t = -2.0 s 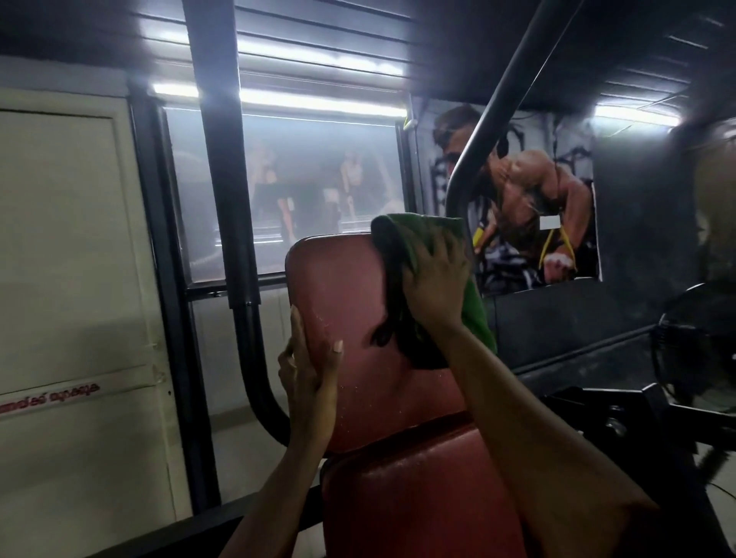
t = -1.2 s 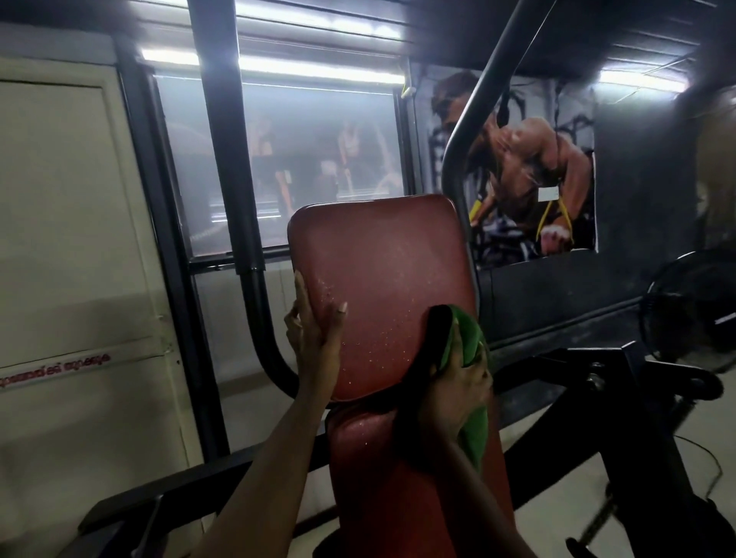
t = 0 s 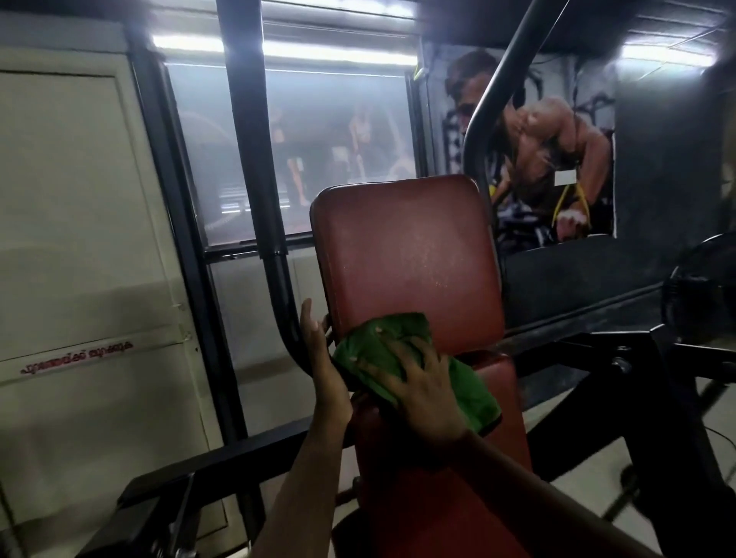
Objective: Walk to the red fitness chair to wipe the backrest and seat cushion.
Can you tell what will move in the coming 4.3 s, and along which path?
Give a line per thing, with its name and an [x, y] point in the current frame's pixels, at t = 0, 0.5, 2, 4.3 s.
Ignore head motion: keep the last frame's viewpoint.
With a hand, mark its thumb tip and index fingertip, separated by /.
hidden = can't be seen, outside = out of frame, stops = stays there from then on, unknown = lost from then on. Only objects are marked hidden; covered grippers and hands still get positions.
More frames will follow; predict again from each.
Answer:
green and black cleaning cloth: [412, 377] [393, 262] [474, 245] [410, 381]
left hand: [325, 312]/[312, 294] [348, 292]/[322, 270] [352, 295]/[319, 272] [315, 300]/[305, 278]
right hand: [374, 390]/[362, 357] [374, 251]/[353, 212] [461, 198]/[487, 185] [388, 390]/[368, 368]

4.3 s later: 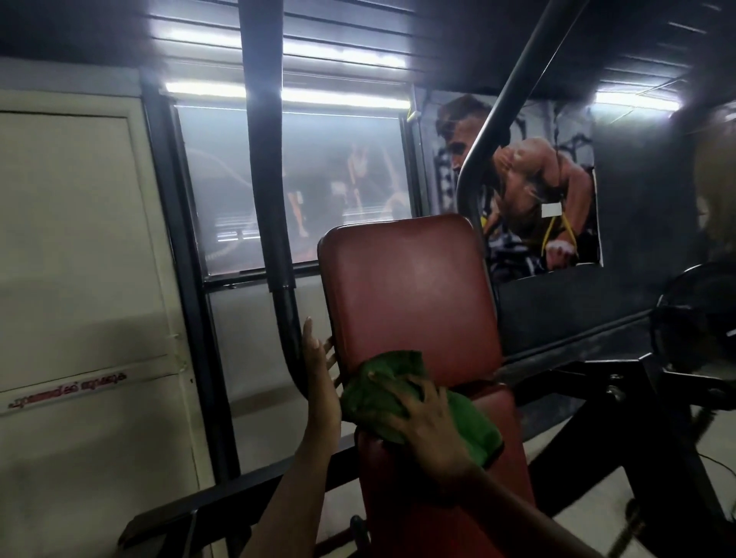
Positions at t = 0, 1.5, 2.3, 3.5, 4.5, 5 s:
green and black cleaning cloth: [414, 412] [479, 378] [425, 365] [480, 535] [456, 456] [497, 526]
left hand: [325, 334]/[312, 311] [353, 335]/[324, 308] [351, 334]/[325, 308] [362, 494]/[333, 454] [385, 478]/[355, 447] [395, 471]/[353, 443]
right hand: [392, 421]/[372, 399] [470, 364]/[492, 320] [408, 356]/[401, 311] [480, 508]/[467, 448] [442, 451]/[436, 397] [511, 501]/[517, 468]

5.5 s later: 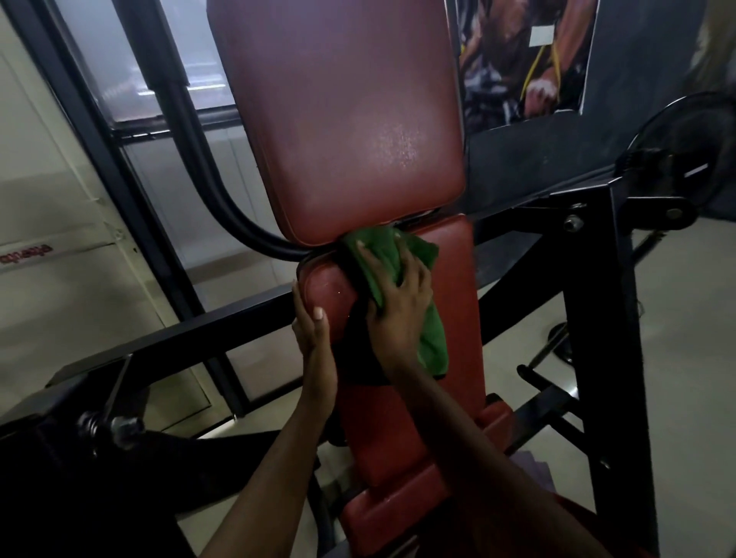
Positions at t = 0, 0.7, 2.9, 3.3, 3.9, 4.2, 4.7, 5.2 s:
green and black cleaning cloth: [393, 301] [404, 414] hidden hidden [416, 355] [396, 387] [410, 463] [449, 388]
left hand: [322, 303]/[299, 277] [331, 340]/[303, 304] unknown
right hand: [387, 294]/[373, 244] [377, 422]/[365, 411] unknown

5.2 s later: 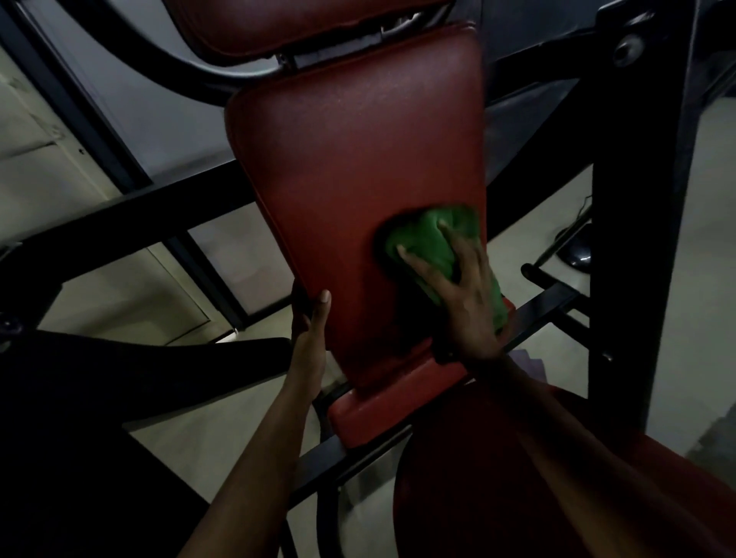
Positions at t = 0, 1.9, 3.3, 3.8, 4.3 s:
green and black cleaning cloth: [443, 274] [398, 239] [449, 205] [431, 281] [419, 333]
left hand: [334, 289]/[320, 271] [287, 213]/[236, 176] [297, 196]/[234, 171] unknown
right hand: [414, 268]/[411, 236] [381, 220]/[393, 146] [437, 176]/[466, 151] unknown

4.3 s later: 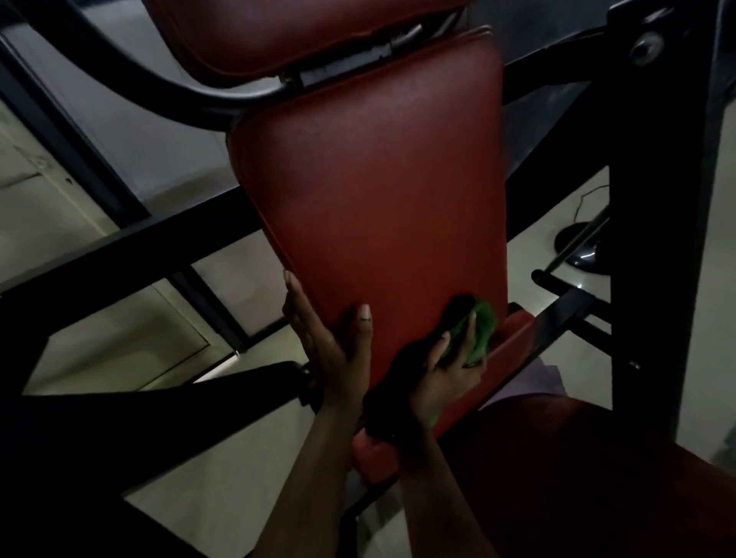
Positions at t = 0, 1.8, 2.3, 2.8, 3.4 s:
green and black cleaning cloth: [443, 357] [435, 467] [492, 423] [542, 384] [476, 441]
left hand: [363, 299]/[287, 270] [387, 451]/[350, 411] unknown
right hand: [454, 333]/[475, 318] [410, 465]/[406, 417] unknown

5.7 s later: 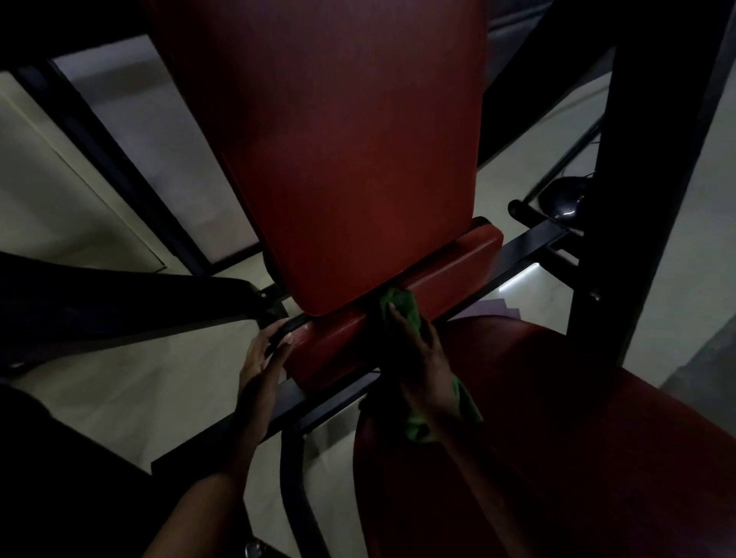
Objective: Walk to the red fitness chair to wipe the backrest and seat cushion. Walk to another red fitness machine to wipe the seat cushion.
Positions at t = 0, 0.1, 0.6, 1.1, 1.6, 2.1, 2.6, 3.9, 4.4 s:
green and black cleaning cloth: [414, 359] [435, 343] [439, 327] [345, 396] [340, 452] outside hidden hidden hidden
left hand: [294, 337]/[290, 317] [294, 338]/[291, 317] [286, 338]/[289, 319] [275, 334]/[284, 322] [282, 354]/[273, 334] outside unknown
right hand: [394, 342]/[401, 298] [435, 317]/[450, 280] [436, 306]/[449, 269] [325, 369]/[344, 327] [346, 414]/[348, 360] outside unknown

